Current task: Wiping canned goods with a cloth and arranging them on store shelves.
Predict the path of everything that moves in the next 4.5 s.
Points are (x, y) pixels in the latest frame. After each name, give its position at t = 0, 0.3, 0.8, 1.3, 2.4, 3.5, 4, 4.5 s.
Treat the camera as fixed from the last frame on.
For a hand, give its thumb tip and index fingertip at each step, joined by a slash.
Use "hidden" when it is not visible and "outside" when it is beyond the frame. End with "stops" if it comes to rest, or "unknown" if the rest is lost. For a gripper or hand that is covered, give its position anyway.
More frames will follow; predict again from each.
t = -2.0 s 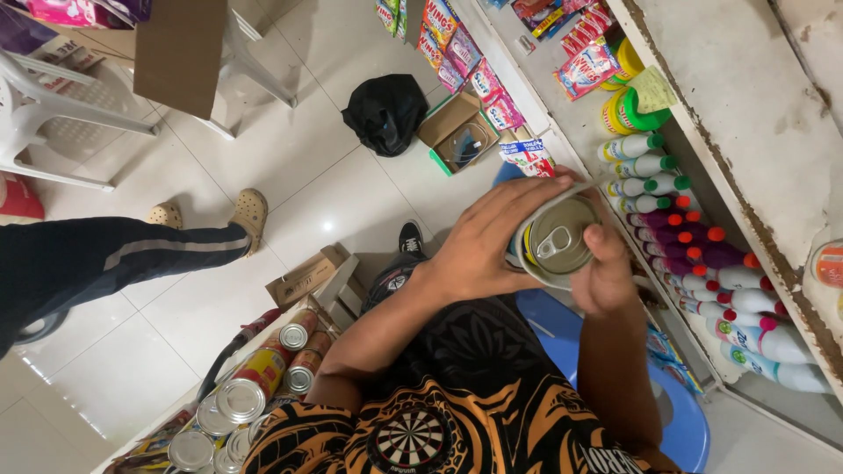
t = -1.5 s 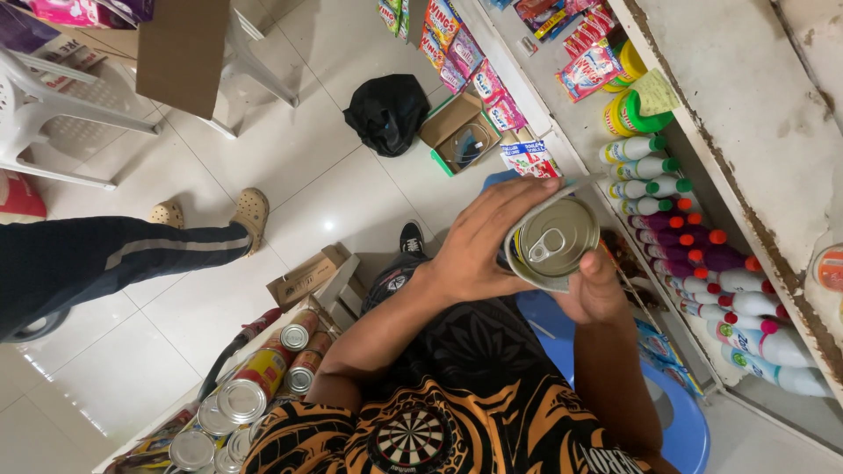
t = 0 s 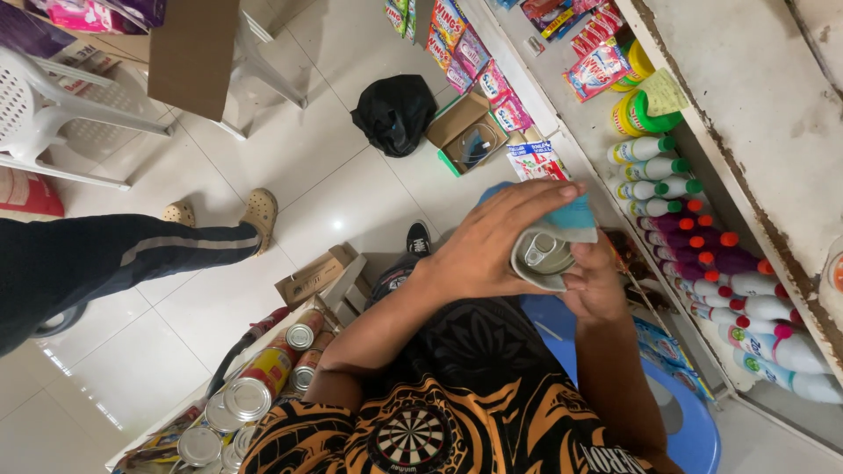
yellow-labelled pull-tab can: (547, 248) (551, 247) (556, 248) (561, 247) (586, 219) (590, 219) (581, 225) (574, 230)
blue and grey wiping cloth: (558, 221) (514, 247) (529, 242) (520, 243) (533, 235) (543, 220) (534, 226) (530, 236)
left hand: (573, 285)/(568, 189) (563, 293)/(561, 190) (577, 292)/(577, 197) (572, 294)/(569, 190) (555, 320)/(563, 171) (565, 257)/(567, 181) (563, 270)/(564, 182) (568, 280)/(570, 182)
right hand: (577, 232)/(548, 220) (578, 244)/(551, 233) (582, 236)/(552, 229) (593, 238)/(563, 231) (636, 210)/(592, 186) (631, 217)/(603, 184) (625, 217)/(588, 197) (615, 219)/(572, 208)

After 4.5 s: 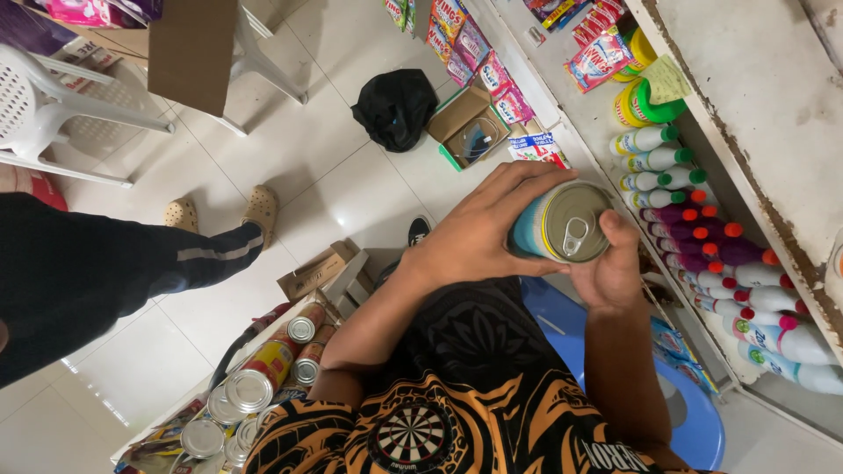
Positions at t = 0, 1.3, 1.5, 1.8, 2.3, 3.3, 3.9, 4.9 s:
yellow-labelled pull-tab can: (574, 222) (567, 241) (565, 240) (567, 244) (559, 244) (551, 247) (559, 251) (580, 236)
blue and grey wiping cloth: (529, 228) (529, 241) (532, 237) (579, 222) (550, 212) (545, 221) (534, 223) (543, 228)
left hand: (568, 271)/(570, 172) (574, 280)/(578, 190) (577, 279)/(584, 189) (598, 275)/(601, 198) (577, 294)/(575, 178) (589, 297)/(578, 191) (564, 315)/(568, 193) (577, 279)/(582, 181)
right hand: (616, 211)/(572, 200) (590, 243)/(567, 218) (590, 238)/(566, 200) (577, 231)/(553, 158) (580, 241)/(559, 171) (550, 238)/(545, 176) (585, 239)/(547, 167) (607, 214)/(571, 195)

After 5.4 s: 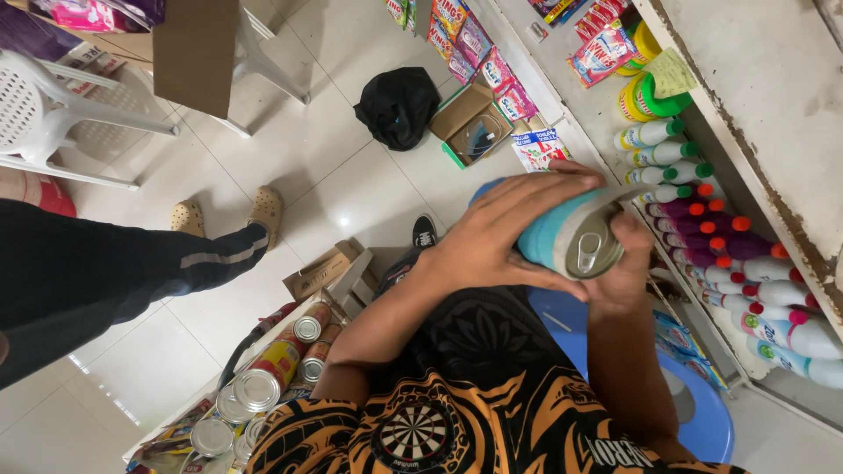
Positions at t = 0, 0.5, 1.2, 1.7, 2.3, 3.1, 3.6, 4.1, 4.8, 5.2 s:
yellow-labelled pull-tab can: (591, 244) (582, 241) (570, 222) (575, 218) (570, 230) (578, 217) (569, 219) (558, 228) (587, 225) (568, 220)
blue and grey wiping cloth: (556, 229) (548, 229) (543, 216) (552, 205) (578, 194) (566, 180) (573, 177) (572, 191) (588, 183) (578, 181)
left hand: (585, 301)/(589, 182) (581, 307)/(582, 181) (556, 308)/(566, 159) (571, 279)/(576, 159) (583, 287)/(580, 156) (577, 276)/(576, 147) (572, 267)/(573, 149) (579, 261)/(579, 150) (561, 254)/(582, 151) (569, 245)/(580, 145)
right hand: (617, 218)/(559, 160) (604, 228)/(564, 156) (596, 202)/(572, 139) (603, 209)/(575, 159) (604, 196)/(583, 149) (612, 195)/(581, 148) (604, 194)/(571, 158) (583, 204)/(561, 168) (632, 197)/(595, 156) (600, 196)/(578, 159)

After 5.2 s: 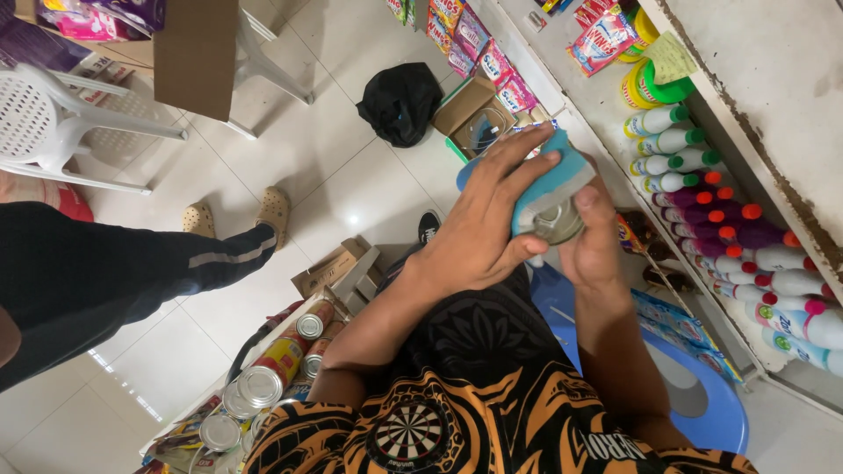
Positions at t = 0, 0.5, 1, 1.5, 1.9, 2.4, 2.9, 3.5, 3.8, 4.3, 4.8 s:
yellow-labelled pull-tab can: (557, 217) (548, 214) (564, 215) (549, 198) (547, 200) (550, 213) (571, 212) stops
blue and grey wiping cloth: (553, 182) (535, 190) (533, 201) (519, 221) (517, 222) (517, 228) (523, 219) (525, 198) (530, 198) (524, 214) (522, 214)
left hand: (546, 247)/(555, 144) (534, 238)/(545, 143) (518, 259)/(551, 150) (530, 236)/(548, 147) (490, 240)/(537, 155) (515, 223)/(535, 163) (539, 243)/(546, 180) (527, 249)/(547, 219) (544, 250)/(559, 200) (556, 259)/(540, 157) (555, 256)/(542, 157)
right hand: (588, 193)/(566, 155) (556, 206)/(560, 151) (598, 199)/(574, 153) (571, 201)/(554, 175) (555, 211)/(540, 181) (570, 205)/(549, 168) (604, 193)/(568, 178) (611, 189)/(572, 193) (608, 189)/(572, 177) (604, 193)/(564, 180) (603, 192)/(566, 179)

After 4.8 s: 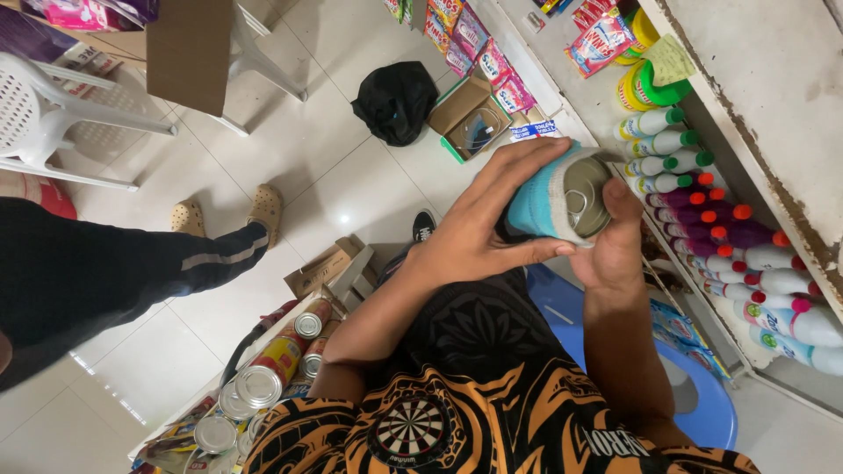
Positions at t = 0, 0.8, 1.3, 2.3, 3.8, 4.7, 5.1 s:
yellow-labelled pull-tab can: (585, 199) (581, 198) (577, 200) (575, 200) (568, 197) (559, 215) (554, 213)
blue and grey wiping cloth: (540, 203) (536, 202) (535, 205) (531, 206) (532, 203) (522, 211) (518, 212)
left hand: (572, 246)/(562, 145) (570, 246)/(560, 144) (574, 250)/(562, 149) (574, 254)/(561, 147) (575, 253)/(560, 147) (569, 266)/(562, 159) (569, 251)/(563, 157)
right hand: (616, 184)/(577, 171) (613, 184)/(574, 174) (602, 193)/(573, 174) (601, 190)/(567, 178) (588, 192)/(559, 183) (583, 210)/(551, 164) (576, 204)/(547, 204)

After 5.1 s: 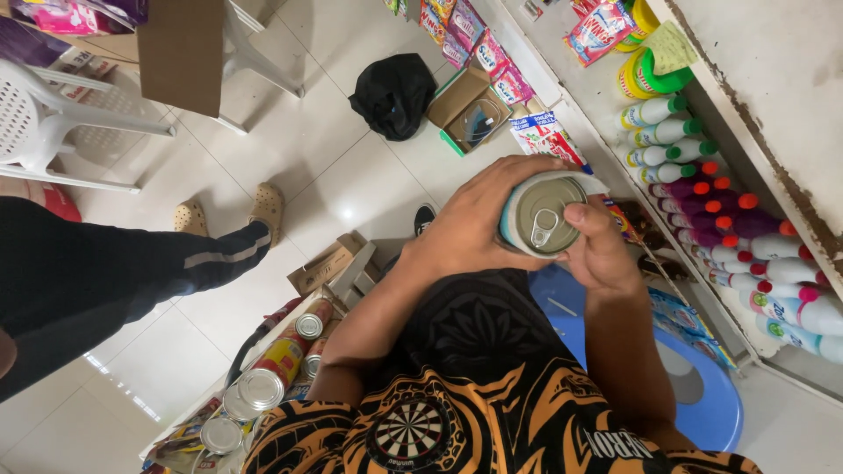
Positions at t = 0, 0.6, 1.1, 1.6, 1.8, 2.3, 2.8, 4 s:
yellow-labelled pull-tab can: (548, 215) (539, 214) (539, 215) (546, 219) (545, 221) (528, 204) (531, 205) (544, 205)
blue and grey wiping cloth: (510, 217) (501, 217) (501, 218) (530, 196) (531, 196) (521, 170) (518, 172) (517, 187)
left hand: (562, 256)/(554, 161) (547, 253)/(541, 163) (546, 256)/(539, 164) (565, 252)/(553, 162) (568, 252)/(556, 163) (556, 241)/(524, 147) (555, 257)/(529, 149) (560, 257)/(546, 149)
right hand: (569, 206)/(540, 205) (556, 205)/(530, 204) (556, 207)/(529, 208) (563, 203)/(541, 185) (562, 197)/(537, 179) (546, 201)/(528, 180) (552, 200)/(533, 184) (569, 202)/(549, 196)

